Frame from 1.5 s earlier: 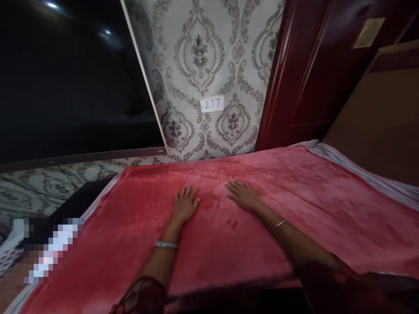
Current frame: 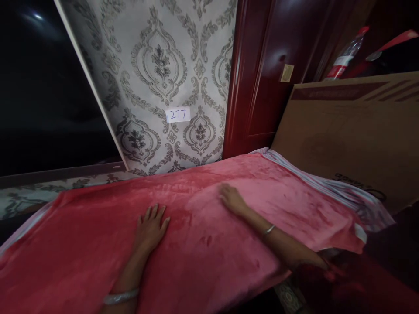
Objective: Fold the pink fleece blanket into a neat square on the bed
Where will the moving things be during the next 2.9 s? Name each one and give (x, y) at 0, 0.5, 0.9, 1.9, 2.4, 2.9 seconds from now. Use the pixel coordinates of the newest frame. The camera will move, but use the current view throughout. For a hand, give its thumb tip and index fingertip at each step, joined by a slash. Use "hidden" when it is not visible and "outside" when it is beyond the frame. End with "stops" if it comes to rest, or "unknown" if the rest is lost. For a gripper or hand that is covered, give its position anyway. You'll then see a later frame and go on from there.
pink fleece blanket: (204, 232) (203, 229) (205, 229) (204, 234) (214, 231) (213, 230)
left hand: (165, 219)/(163, 207) (163, 220)/(162, 208) (163, 219)/(162, 208) (168, 222)/(165, 210) (224, 230)/(222, 211) (134, 219)/(130, 211)
right hand: (222, 196)/(218, 189) (217, 181)/(216, 175) (299, 189)/(303, 188) (223, 201)/(221, 193) stops

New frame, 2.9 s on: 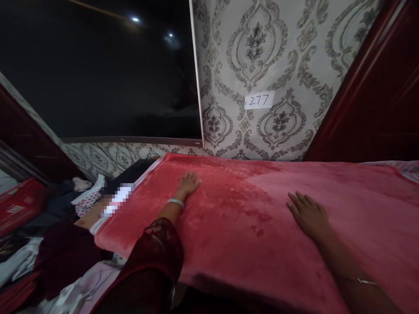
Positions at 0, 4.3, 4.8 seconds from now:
pink fleece blanket: (265, 222) (239, 212) (243, 212)
left hand: (200, 181)/(198, 174) (189, 162)/(187, 160) unknown

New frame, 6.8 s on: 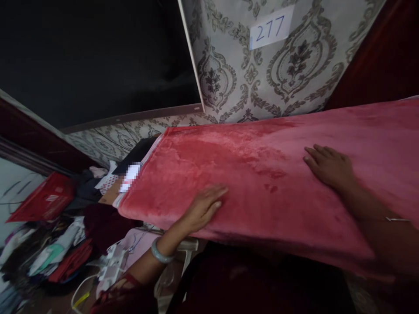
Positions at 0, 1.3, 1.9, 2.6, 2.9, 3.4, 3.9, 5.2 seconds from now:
pink fleece blanket: (270, 179) (267, 179) (269, 180) (270, 181) (272, 182) (263, 180) (260, 180) (258, 181)
left hand: (223, 206)/(229, 194) (228, 194)/(225, 174) (218, 191)/(217, 174) (238, 193)/(239, 175) (299, 246)/(313, 226) (261, 166)/(261, 154) (253, 166)/(249, 154) (253, 165)/(249, 153)
right hand: (304, 156)/(306, 149) (305, 156)/(306, 150) (304, 156)/(305, 149) (304, 158)/(302, 151) (306, 159)/(303, 151) (305, 158)/(302, 150) (306, 156)/(304, 148) outside

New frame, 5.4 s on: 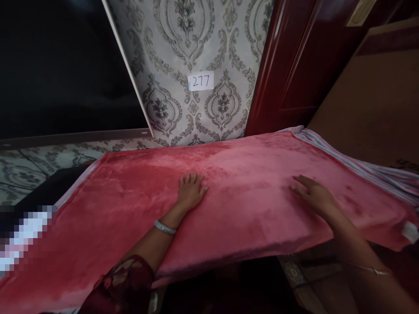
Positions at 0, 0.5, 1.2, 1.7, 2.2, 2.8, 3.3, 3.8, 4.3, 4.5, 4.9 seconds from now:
pink fleece blanket: (215, 202) (213, 202) (218, 201) (221, 200) (222, 200) (221, 202) (220, 201) (222, 200) (222, 199) stops
left hand: (206, 187)/(202, 177) (229, 221)/(238, 209) (213, 195)/(209, 180) (180, 192)/(175, 181) (177, 191)/(176, 182) (178, 191)/(175, 182) (182, 191)/(180, 179) (222, 205)/(221, 187) (166, 189)/(161, 181) (159, 189)/(154, 183) (173, 190)/(168, 181)
right hand: (291, 186)/(291, 180) (245, 180)/(243, 173) (246, 181)/(245, 174) (246, 181)/(244, 174) (199, 223)/(191, 203) (255, 179)/(255, 170) (273, 175)/(279, 171) stops

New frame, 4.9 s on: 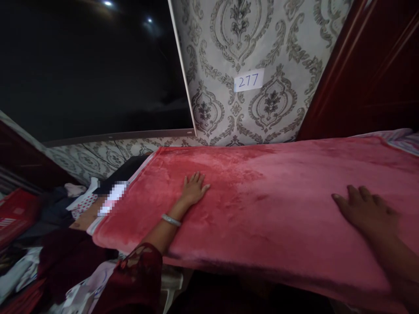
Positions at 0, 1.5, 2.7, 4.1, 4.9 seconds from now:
pink fleece blanket: (261, 202) (253, 205) (259, 203) (246, 206) (245, 206)
left hand: (209, 184)/(205, 175) (259, 206)/(252, 186) (222, 182)/(215, 172) unknown
right hand: (336, 191)/(345, 186) (336, 190)/(347, 186) (336, 190)/(346, 187) (336, 189)/(348, 184) (304, 178)/(305, 171)

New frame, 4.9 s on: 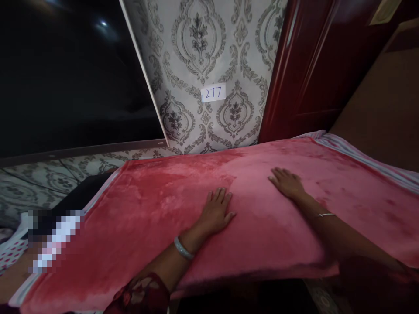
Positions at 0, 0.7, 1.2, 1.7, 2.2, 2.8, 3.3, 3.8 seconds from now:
pink fleece blanket: (226, 213) (221, 210) (227, 211) (231, 211) (234, 211) (238, 210) stops
left hand: (235, 213)/(232, 194) (234, 212)/(231, 194) (236, 214)/(237, 197) (242, 214)/(246, 198) (185, 188)/(178, 181) (165, 205)/(157, 198) (165, 205)/(157, 198) (176, 203)/(172, 193)

